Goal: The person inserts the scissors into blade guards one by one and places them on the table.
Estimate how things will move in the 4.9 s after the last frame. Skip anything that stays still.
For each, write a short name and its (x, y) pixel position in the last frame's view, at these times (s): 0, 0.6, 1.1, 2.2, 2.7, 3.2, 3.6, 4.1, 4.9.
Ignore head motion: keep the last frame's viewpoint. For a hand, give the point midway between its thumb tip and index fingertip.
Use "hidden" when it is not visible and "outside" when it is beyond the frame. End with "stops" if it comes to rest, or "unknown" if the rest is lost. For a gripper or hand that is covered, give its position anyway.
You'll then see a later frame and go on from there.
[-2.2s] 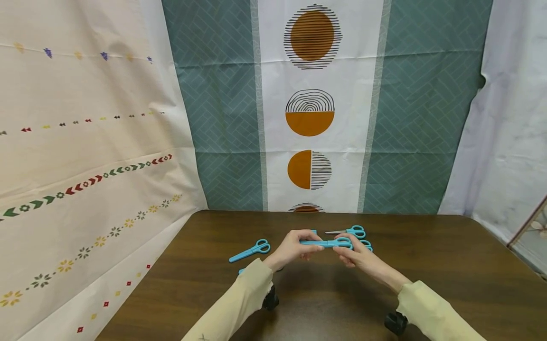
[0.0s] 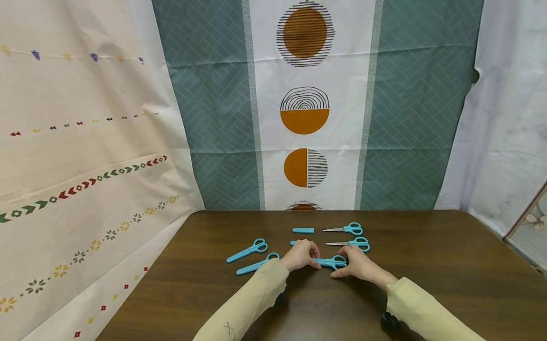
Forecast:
left hand: (318, 264) (317, 265) (317, 265) (317, 265) (317, 263) (314, 258) (309, 252) (307, 249) (302, 242)
right hand: (333, 267) (342, 254) (357, 245) stops

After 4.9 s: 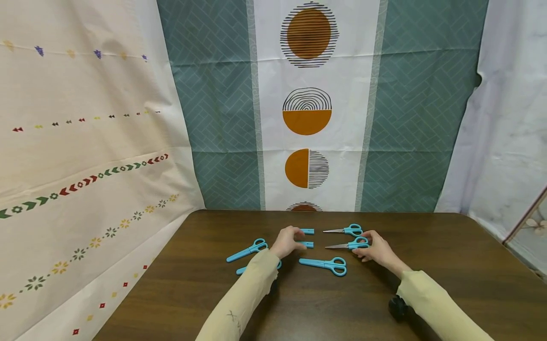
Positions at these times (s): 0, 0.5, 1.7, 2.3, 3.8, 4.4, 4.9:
blue scissors: (350, 245) (350, 245) (356, 237) (355, 239) (351, 235) (345, 232) (343, 235)
right hand: (355, 245) (354, 243) (361, 236) (361, 237) (352, 239) (348, 233) (344, 233)

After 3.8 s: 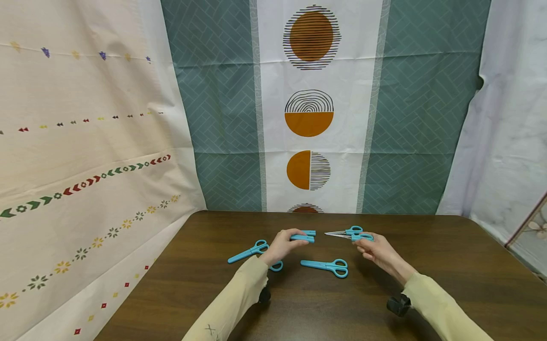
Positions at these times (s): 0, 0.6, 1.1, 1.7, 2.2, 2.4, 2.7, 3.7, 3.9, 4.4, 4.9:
blue scissors: (353, 237) (347, 234) (345, 236) (343, 236) (344, 236) (343, 236) (340, 236) (334, 236) stops
right hand: (353, 240) (349, 234) (346, 235) (344, 235) (344, 235) (344, 234) (343, 234) (336, 234) stops

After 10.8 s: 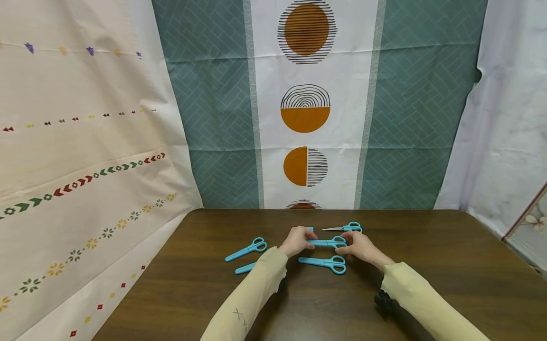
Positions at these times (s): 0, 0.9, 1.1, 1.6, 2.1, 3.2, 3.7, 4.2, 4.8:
right hand: (336, 245) (339, 245) (343, 241) (350, 233) (355, 229) (354, 228) stops

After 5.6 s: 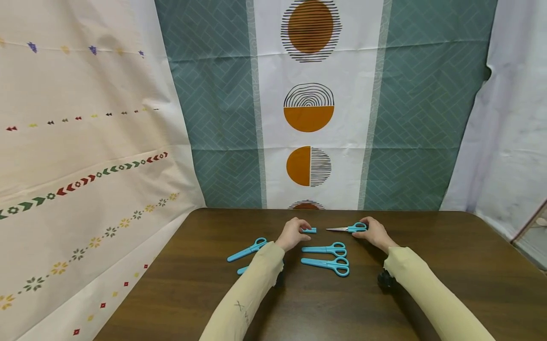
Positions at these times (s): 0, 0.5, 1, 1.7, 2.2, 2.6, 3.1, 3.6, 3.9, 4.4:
blue scissors: (349, 228) (350, 230) (355, 228) (361, 230) (361, 232) (363, 231) (363, 233) (361, 234) stops
right hand: (356, 229) (355, 229) (362, 227) (369, 230) (370, 231) (371, 231) (371, 231) (369, 231) (368, 231) (364, 231)

